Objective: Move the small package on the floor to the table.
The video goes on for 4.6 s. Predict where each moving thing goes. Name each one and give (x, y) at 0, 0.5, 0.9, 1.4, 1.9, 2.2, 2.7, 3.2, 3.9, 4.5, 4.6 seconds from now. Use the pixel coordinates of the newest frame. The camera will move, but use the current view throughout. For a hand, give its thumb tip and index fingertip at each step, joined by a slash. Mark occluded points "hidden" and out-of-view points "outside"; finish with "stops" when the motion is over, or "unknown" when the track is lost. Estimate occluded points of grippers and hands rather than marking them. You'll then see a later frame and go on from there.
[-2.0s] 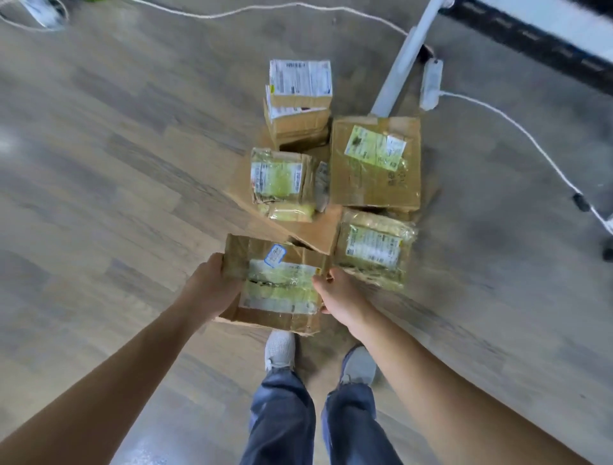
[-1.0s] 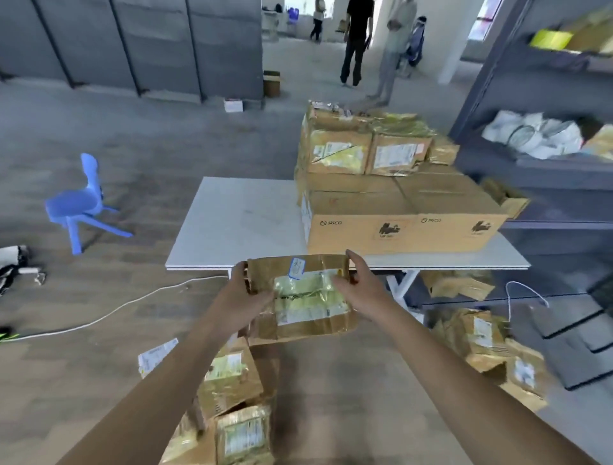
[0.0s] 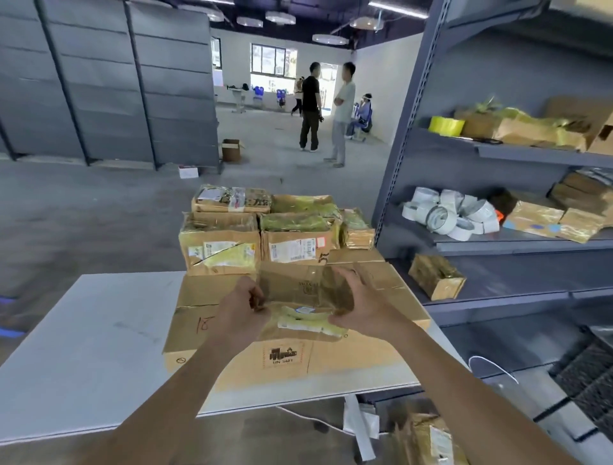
taped parcel with small blue sticker: (301, 301) (240, 265) (214, 266) stops
left hand: (263, 309)/(258, 300) (201, 255)/(202, 241) (173, 257)/(174, 247) (190, 254)/(191, 251) (185, 247)/(182, 247) (178, 249)/(169, 251) (175, 332)/(155, 319) outside outside outside outside
right hand: (327, 321)/(329, 268) (262, 273)/(262, 232) (235, 275)/(232, 238) (241, 272)/(236, 246) (249, 276)/(255, 241) (259, 284)/(265, 248) (261, 338)/(261, 303) outside outside outside outside

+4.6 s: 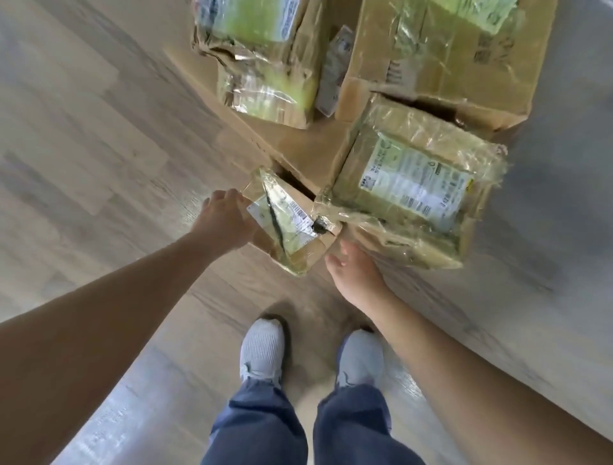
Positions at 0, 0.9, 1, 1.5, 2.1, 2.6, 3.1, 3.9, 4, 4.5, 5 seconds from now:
left hand: (245, 216)/(241, 194) outside unknown
right hand: (327, 251)/(340, 235) (232, 208)/(289, 178) unknown

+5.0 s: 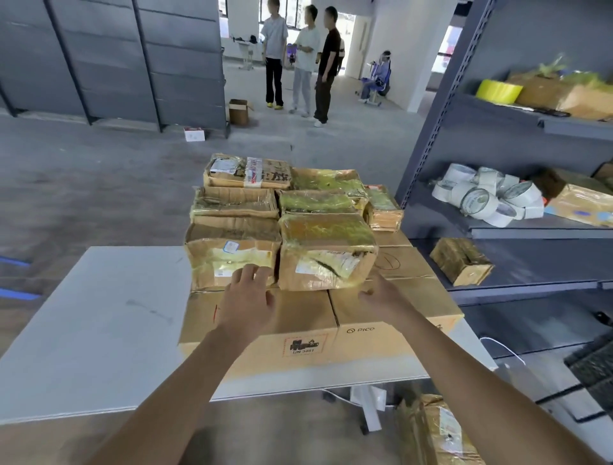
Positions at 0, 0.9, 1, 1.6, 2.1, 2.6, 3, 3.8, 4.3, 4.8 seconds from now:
crumpled taped parcel with white label: outside outside outside outside outside outside outside (322, 459) (476, 360) (470, 269)
left hand: (266, 292)/(268, 271) outside outside outside outside outside outside (274, 447)/(264, 430) (436, 348)/(430, 337) (435, 245)/(432, 237)
right hand: (362, 292)/(365, 271) outside outside outside outside outside outside (370, 411)/(381, 398) (517, 345)/(521, 311) (500, 249)/(501, 250)

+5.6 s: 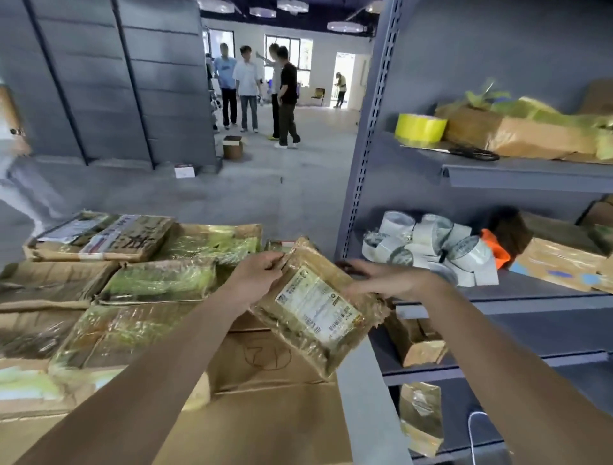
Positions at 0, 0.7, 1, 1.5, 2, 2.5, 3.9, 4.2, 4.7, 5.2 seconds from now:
crumpled taped parcel with white label: (319, 307) (341, 242) (341, 251) (341, 240) (335, 234) (300, 242) (296, 258) stops
small narrow parcel with red sticker: (278, 249) (278, 249) (289, 267) (288, 296) (281, 315) (276, 339) (276, 341) (275, 341) (283, 312) (255, 305)
left hand: (279, 267)/(286, 251) (272, 269)/(281, 259) (281, 284)/(290, 275) (269, 301)/(279, 307) (300, 331)/(288, 288) (280, 332)/(277, 315) (264, 291)/(262, 285) (252, 310)/(261, 283) (246, 302)/(249, 288) (231, 281)/(239, 268)
right hand: (338, 289)/(337, 261) (354, 225)/(365, 221) (356, 232)/(371, 230) (356, 218)/(368, 218) (349, 209)/(358, 214) (318, 224)/(318, 238) (316, 275)/(326, 285) (296, 290)/(305, 305) (281, 305)/(285, 264) (256, 315)/(240, 277)

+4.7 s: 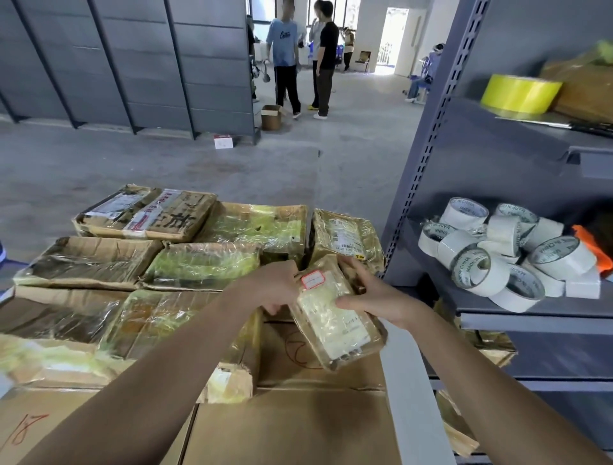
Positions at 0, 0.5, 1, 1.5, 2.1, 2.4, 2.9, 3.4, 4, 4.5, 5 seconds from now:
small narrow parcel with red sticker: (334, 313) (304, 301) (312, 299) (311, 299) (314, 306) (311, 317) (302, 321) (305, 321) (307, 320) (303, 319) (326, 292)
left hand: (293, 296)/(296, 281) (278, 272)/(287, 258) (289, 312)/(297, 264) (280, 298)/(298, 260) (301, 311)/(312, 262) (319, 324)/(332, 262) (313, 282)/(302, 268) (251, 331)/(258, 310) (238, 398)/(269, 307) (218, 375)/(264, 300) (235, 379)/(266, 297)
right hand: (332, 304)/(336, 256) (302, 310)/(285, 267) (352, 279)/(349, 266) (338, 307)/(340, 267) (350, 309)/(338, 271) (347, 299)/(331, 257) (319, 275)/(330, 297) (312, 292)/(318, 286) (314, 291)/(322, 264) (322, 292)/(326, 278) (351, 295)/(349, 294)

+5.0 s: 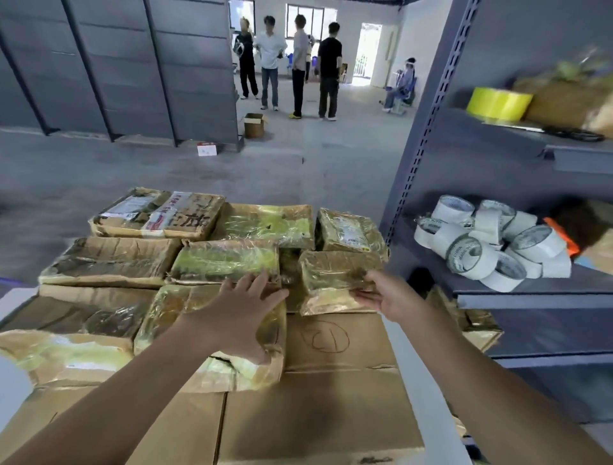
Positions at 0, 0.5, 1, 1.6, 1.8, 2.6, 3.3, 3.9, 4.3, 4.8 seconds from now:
small narrow parcel with red sticker: (337, 282) (323, 285) (323, 300) stops
left hand: (268, 360)/(289, 285) (280, 361)/(290, 284) (281, 370)/(284, 297) outside outside unknown
right hand: (361, 283)/(359, 282) (353, 273)/(361, 288) (345, 310)/(352, 315) outside outside outside outside outside outside outside

